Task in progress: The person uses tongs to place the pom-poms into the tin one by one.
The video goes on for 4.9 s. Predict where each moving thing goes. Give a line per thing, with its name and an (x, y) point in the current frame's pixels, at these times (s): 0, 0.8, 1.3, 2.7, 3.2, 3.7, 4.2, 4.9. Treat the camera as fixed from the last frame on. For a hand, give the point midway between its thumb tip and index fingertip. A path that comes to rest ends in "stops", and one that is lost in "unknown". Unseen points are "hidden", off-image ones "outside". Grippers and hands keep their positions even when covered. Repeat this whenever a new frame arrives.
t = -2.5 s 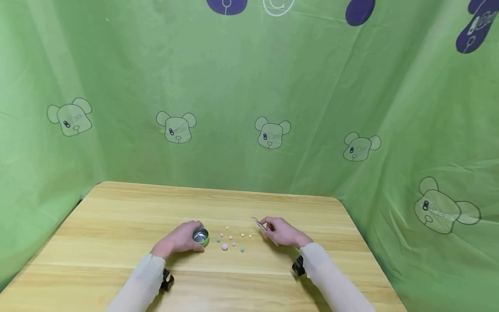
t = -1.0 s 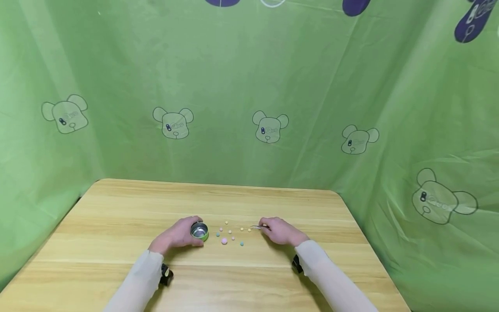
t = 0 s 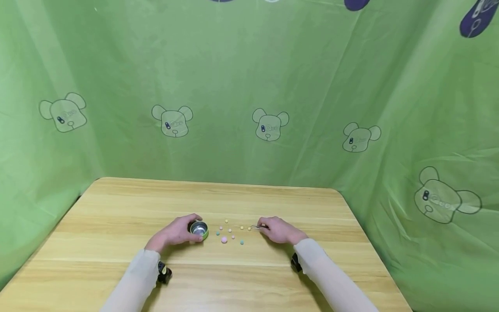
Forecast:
metal tweezers: (260, 227) (259, 227) (250, 220) (217, 220) (213, 222) (213, 223) (214, 220) (234, 215)
small yellow pom-pom: (249, 228) (249, 228) (240, 221) (206, 222) (203, 225) hidden hidden hidden
right hand: (270, 228) (270, 227) (261, 219) (229, 220) (225, 222) (224, 222) (226, 220) (246, 215)

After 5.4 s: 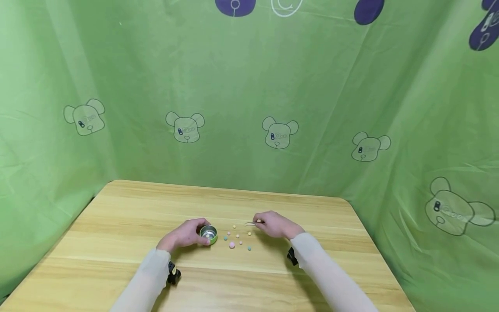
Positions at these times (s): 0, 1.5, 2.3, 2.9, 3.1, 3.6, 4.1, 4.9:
metal tweezers: (255, 223) (260, 231) (260, 230) (256, 226) (254, 224) (249, 221) (243, 220) (229, 221)
small yellow pom-pom: (249, 233) (249, 233) (249, 231) (245, 227) (244, 225) (239, 223) (233, 220) (219, 222)
right hand: (266, 224) (271, 232) (270, 230) (266, 226) (265, 224) (261, 222) (254, 220) (240, 221)

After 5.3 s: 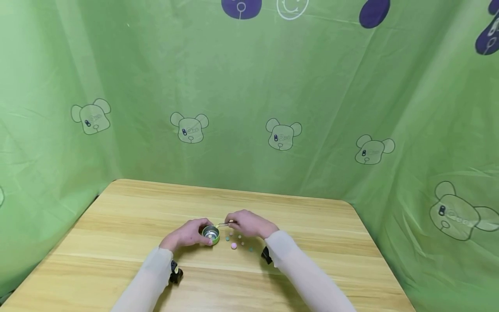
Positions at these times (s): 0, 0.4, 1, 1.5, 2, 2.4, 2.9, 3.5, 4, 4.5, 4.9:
metal tweezers: (228, 224) (226, 225) (223, 226) (224, 225) (235, 224) (248, 226) (251, 231) stops
right hand: (239, 224) (237, 225) (235, 226) (236, 225) (247, 224) (259, 225) (262, 231) stops

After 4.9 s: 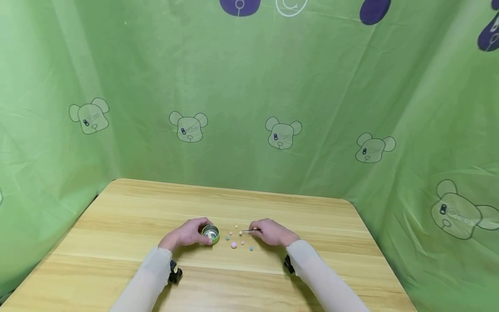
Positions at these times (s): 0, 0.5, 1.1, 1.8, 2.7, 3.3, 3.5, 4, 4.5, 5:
metal tweezers: (251, 231) (252, 229) (249, 226) (237, 224) (225, 226) (224, 227) (224, 227) (226, 227) (239, 222) (245, 221)
small pale yellow pom-pom: (241, 232) (241, 229) (239, 227) (227, 225) (215, 228) (213, 230) hidden hidden hidden hidden
right hand: (263, 231) (264, 229) (261, 226) (249, 223) (237, 226) (236, 227) (236, 227) (237, 226) (250, 222) (257, 222)

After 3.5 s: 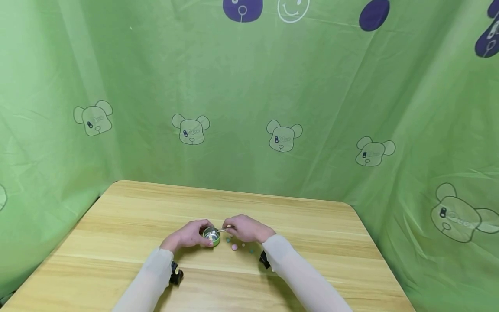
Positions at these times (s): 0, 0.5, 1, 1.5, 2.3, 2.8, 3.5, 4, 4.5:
metal tweezers: (225, 229) (227, 229) (240, 224) (246, 223) (248, 225) stops
right hand: (237, 229) (238, 228) (251, 224) (258, 224) (260, 226) stops

